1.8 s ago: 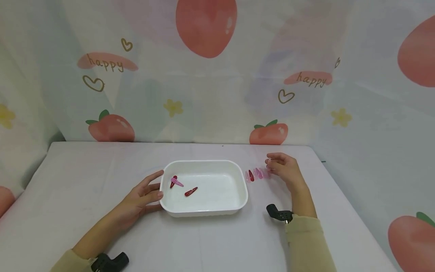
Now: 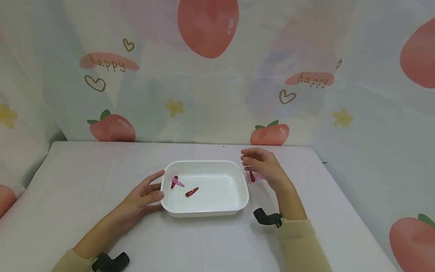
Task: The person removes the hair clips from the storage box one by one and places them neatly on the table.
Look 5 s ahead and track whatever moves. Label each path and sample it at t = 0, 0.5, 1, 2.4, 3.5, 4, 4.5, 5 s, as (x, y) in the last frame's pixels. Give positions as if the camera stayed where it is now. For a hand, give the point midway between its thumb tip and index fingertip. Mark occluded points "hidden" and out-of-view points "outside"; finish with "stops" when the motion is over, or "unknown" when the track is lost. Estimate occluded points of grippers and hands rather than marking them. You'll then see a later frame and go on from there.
red hair clip: (192, 192) (192, 192) (192, 192) hidden (199, 168) (196, 163) (202, 161) (223, 163)
right hand: (250, 156) (222, 167) (202, 159) (199, 193) (206, 163) (201, 162) (207, 158) (229, 161)

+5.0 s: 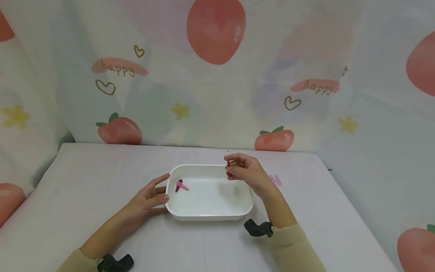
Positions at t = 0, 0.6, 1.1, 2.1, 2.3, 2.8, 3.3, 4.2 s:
red hair clip: (228, 167) (258, 164) (271, 163) (285, 168) (286, 171) (284, 178) (282, 180) hidden
right hand: (234, 165) (262, 159) (276, 157) (291, 161) (292, 165) (291, 172) (290, 172) (254, 161)

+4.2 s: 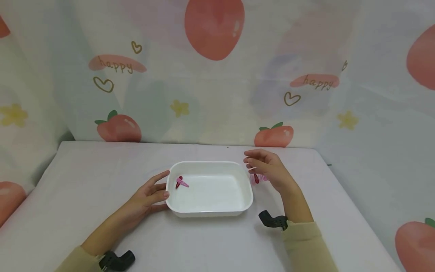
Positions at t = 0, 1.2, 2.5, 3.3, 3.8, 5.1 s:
pink hair clip: (182, 183) (182, 183) (185, 191) (183, 190) (185, 179) (201, 165)
right hand: (254, 157) (192, 164) (191, 190) (190, 193) (193, 176) (208, 159)

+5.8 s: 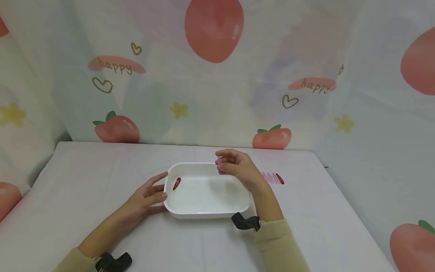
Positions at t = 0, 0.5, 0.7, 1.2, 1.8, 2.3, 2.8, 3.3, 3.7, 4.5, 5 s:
pink hair clip: (220, 164) (241, 165) (246, 165) (268, 163) (284, 168) (287, 174) (287, 175) (284, 176) stops
right hand: (226, 161) (245, 162) (252, 162) (272, 158) (290, 163) (292, 170) (292, 171) (292, 170) (284, 161) (240, 161) (210, 159)

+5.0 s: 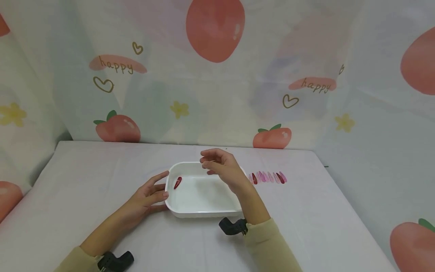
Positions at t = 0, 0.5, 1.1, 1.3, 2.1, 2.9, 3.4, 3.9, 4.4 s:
red hair clip: (178, 183) (178, 183) (178, 183) (177, 184) (184, 196) (190, 204) (189, 180) (192, 175) (196, 167)
right hand: (211, 159) (195, 158) (184, 180) (184, 186) (189, 199) (190, 200) (192, 181) (198, 172) (202, 165)

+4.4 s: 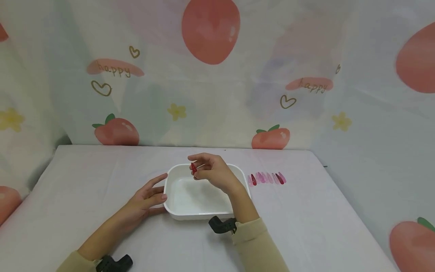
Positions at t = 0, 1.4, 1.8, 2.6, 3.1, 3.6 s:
red hair clip: (194, 168) (248, 164) (271, 163) (290, 171) (288, 176) hidden
right hand: (200, 166) (254, 162) (277, 158) (295, 167) (294, 172) unknown

